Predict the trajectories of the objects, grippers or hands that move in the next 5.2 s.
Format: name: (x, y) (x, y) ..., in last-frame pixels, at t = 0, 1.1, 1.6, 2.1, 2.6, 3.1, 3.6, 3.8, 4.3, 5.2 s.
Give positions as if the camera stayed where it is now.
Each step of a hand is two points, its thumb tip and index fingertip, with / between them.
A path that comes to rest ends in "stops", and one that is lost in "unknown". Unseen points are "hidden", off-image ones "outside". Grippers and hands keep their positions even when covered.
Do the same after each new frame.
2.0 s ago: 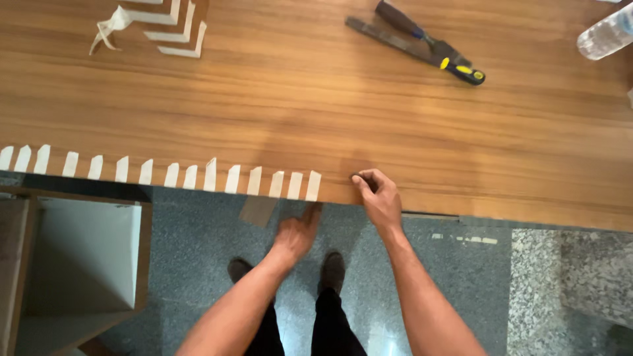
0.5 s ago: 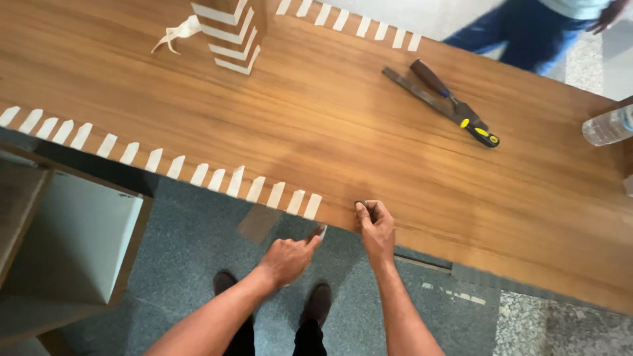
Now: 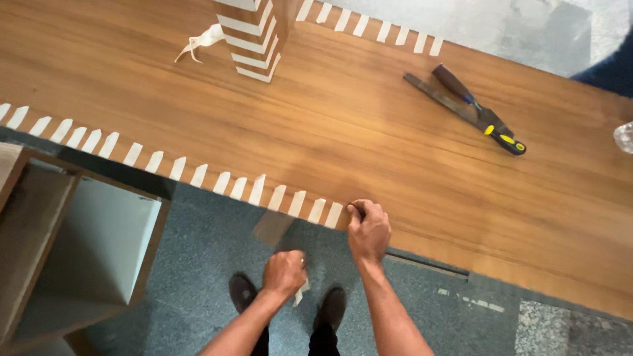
crumpled wad of masking tape: (301, 291) hidden (292, 304) (267, 305) (240, 308) (280, 274) (281, 256) (282, 254) (296, 255) (288, 247)
small dark blade: (352, 207) (345, 212) (335, 210) (349, 207) (336, 204) hidden hidden hidden hidden (321, 340)
masking tape strip: (333, 215) (314, 236) hidden hidden hidden hidden hidden hidden hidden hidden
masking tape strip: (316, 211) (316, 211) (316, 211) (320, 222) (279, 288) hidden hidden hidden hidden hidden
left hand: (303, 265)/(301, 260) (303, 248)/(302, 247) (310, 269)/(310, 253) (318, 208)/(322, 206) (271, 291)/(265, 281) (284, 254)/(288, 237) (287, 230)/(293, 228) (289, 228)/(293, 226) (297, 227)/(301, 229) (301, 229)/(306, 230)
right hand: (351, 205)/(355, 205) (345, 211)/(346, 212) (334, 209)/(338, 206) (350, 203)/(349, 205) (338, 202)/(338, 205) (322, 246)/(322, 245) (305, 240)/(305, 238) (314, 243)/(314, 241) (307, 246)/(306, 242) (326, 341)/(325, 340)

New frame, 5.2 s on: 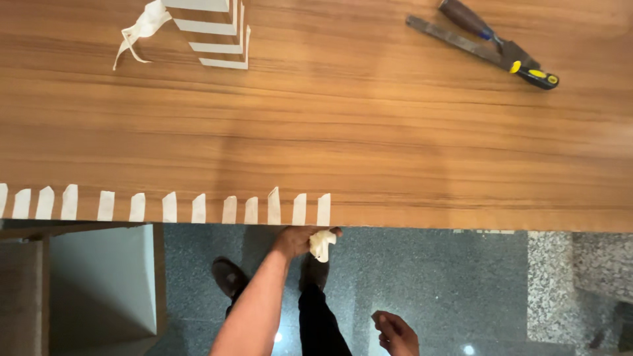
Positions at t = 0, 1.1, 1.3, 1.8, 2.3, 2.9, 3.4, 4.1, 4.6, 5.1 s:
crumpled wad of masking tape: (321, 244) (326, 245) (324, 255) (332, 253) (347, 250) (293, 260) (304, 264) (314, 267) (309, 268) (314, 266)
small dark blade: (374, 317) (378, 331) (373, 311) (339, 207) (341, 198) (337, 199) (358, 202) hidden hidden hidden
masking tape strip: (323, 210) (323, 210) (323, 210) (323, 210) (323, 210) (323, 210) (318, 244) hidden hidden hidden
left hand: (331, 223)/(334, 220) (318, 214)/(330, 216) (321, 224)/(332, 223) (330, 225)/(333, 214) (334, 219)/(339, 213) (317, 209)/(320, 199) (318, 262)/(316, 257) (307, 234)/(309, 229) (310, 232)/(310, 229) (315, 230)/(315, 234)
right hand: (380, 317)/(377, 315) (381, 321)/(380, 317) (379, 310)/(377, 306) (344, 205)/(345, 199) (344, 199)/(345, 193) (338, 198)/(338, 195) (363, 202)/(365, 188) (341, 239)/(339, 235) (327, 230)/(323, 228) (342, 237)/(338, 234)

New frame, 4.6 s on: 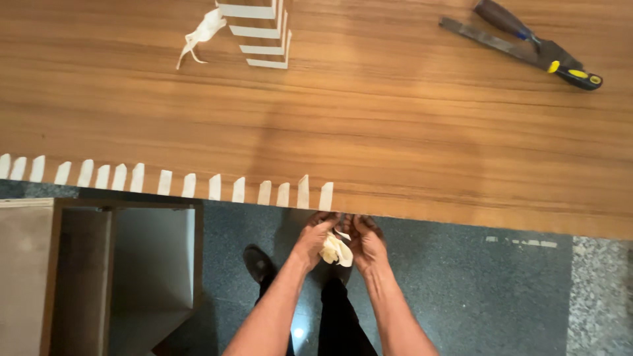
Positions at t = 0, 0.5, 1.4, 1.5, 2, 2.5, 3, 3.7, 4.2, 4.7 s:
crumpled wad of masking tape: (336, 249) (341, 248) (346, 235) (349, 232) (361, 239) (357, 246) (321, 268) (302, 263) (301, 272) (301, 279)
small dark blade: hidden hidden (417, 311) (417, 309) (400, 279) (376, 239) (345, 184) (347, 181) (342, 183) (314, 186)
masking tape strip: (326, 196) (326, 196) (326, 196) (326, 196) (326, 196) (326, 196) (326, 196) (326, 215) (321, 220) hidden
left hand: (339, 215)/(340, 213) (345, 215)/(345, 219) (346, 207)/(343, 205) (345, 204)/(347, 204) (356, 212)/(356, 206) (342, 219)/(351, 221) (314, 236)/(313, 224) (312, 218)/(319, 215) (312, 246)/(318, 226) (302, 247)/(298, 240)
right hand: (357, 216)/(353, 214) (371, 225)/(367, 222) (422, 312)/(418, 312) (422, 313)/(419, 311) (427, 310)/(425, 311) (409, 285)/(406, 284) (343, 184)/(348, 181) (351, 181)/(351, 180) (345, 184)/(346, 182) (315, 185)/(320, 183)

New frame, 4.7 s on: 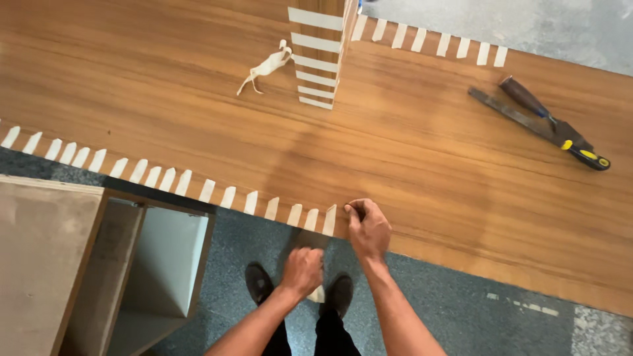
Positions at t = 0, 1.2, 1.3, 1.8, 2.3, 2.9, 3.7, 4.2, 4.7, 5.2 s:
small dark blade: (347, 207) (352, 208) (350, 210) (338, 213) (329, 220) (327, 219) (352, 210) (350, 212) (346, 210) (313, 208)
masking tape strip: (329, 220) (322, 238) (321, 242) hidden hidden hidden hidden hidden hidden hidden
masking tape strip: (312, 220) (312, 220) (312, 220) (312, 220) (312, 220) (319, 230) (318, 234) (317, 237) hidden hidden
left hand: (322, 263)/(319, 255) (316, 262)/(313, 255) (306, 267)/(317, 251) (322, 269)/(310, 265) (307, 224)/(308, 225) (318, 222)/(311, 214) (319, 228)/(317, 223) (314, 240)/(316, 238) (301, 259)/(316, 238) (294, 250)/(299, 240)
right hand: (349, 205)/(353, 205) (354, 209)/(355, 210) (352, 210)/(354, 210) (338, 210)/(341, 207) (331, 226)/(329, 222) (328, 216)/(333, 215) (354, 208)/(354, 210) (351, 210)/(351, 212) (347, 208)/(347, 210) (312, 206)/(315, 207)

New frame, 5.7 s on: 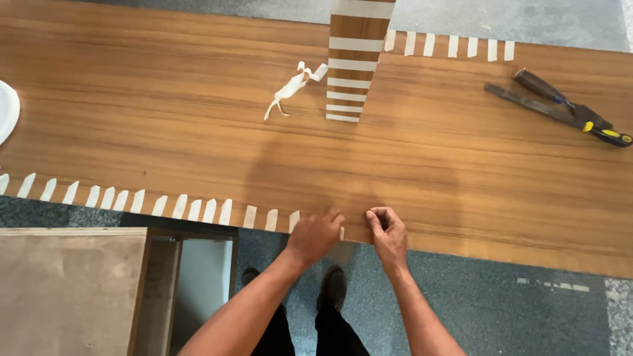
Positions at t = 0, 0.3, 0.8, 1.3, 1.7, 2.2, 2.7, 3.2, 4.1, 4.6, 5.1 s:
crumpled wad of masking tape: hidden hidden hidden hidden hidden hidden hidden hidden (268, 234) (260, 254) (278, 271)
small dark blade: (368, 213) (364, 212) (333, 215) (340, 206) (338, 208) (320, 218) (321, 208) (320, 208) (296, 214) stops
masking tape strip: (314, 225) (314, 225) (314, 225) (314, 227) (309, 238) hidden hidden hidden hidden hidden hidden
masking tape strip: (294, 221) (294, 221) (294, 221) (294, 221) (294, 221) (294, 221) (294, 221) (288, 240) hidden hidden hidden
masking tape strip: (271, 220) (271, 220) (271, 220) (271, 220) (271, 220) (271, 220) (271, 220) (271, 220) (269, 236) (262, 238) (272, 240)
left hand: (337, 230)/(340, 221) (332, 272)/(334, 255) (317, 263)/(318, 254) (310, 217)/(312, 214) (308, 252)/(309, 243) (306, 271)/(296, 258) (285, 223)/(289, 218) (290, 258)/(287, 253) (261, 226)/(268, 218) (259, 253)/(258, 248) (273, 240)/(270, 248)
right hand: (370, 213)/(370, 214) (366, 211)/(366, 213) (327, 213)/(333, 216) (341, 206)/(343, 208) (336, 207)/(341, 209) (313, 215)/(319, 214) (315, 206)/(319, 207) (314, 209)/(319, 210) (291, 212)/(296, 211) (291, 212)/(296, 214) (289, 214)/(295, 217)

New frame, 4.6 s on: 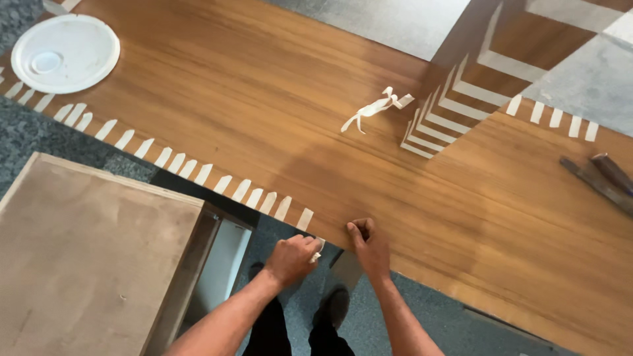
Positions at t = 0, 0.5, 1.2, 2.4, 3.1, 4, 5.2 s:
crumpled wad of masking tape: (315, 257) (316, 276) (286, 274) (295, 244) (273, 273) (264, 283) (285, 204)
small dark blade: (354, 226) (352, 227) (325, 217) (332, 218) (329, 219) hidden hidden
left hand: (314, 257)/(314, 251) (319, 245)/(313, 252) (284, 249)/(285, 249) (298, 236)/(297, 231) (277, 255)/(273, 249) (266, 260)/(264, 251) (280, 198)/(278, 198)
right hand: (351, 225)/(353, 227) (348, 227)/(351, 230) (318, 213)/(324, 218) (332, 215)/(331, 218) (327, 216)/(330, 219) (321, 199)/(330, 199) (302, 185)/(303, 189)

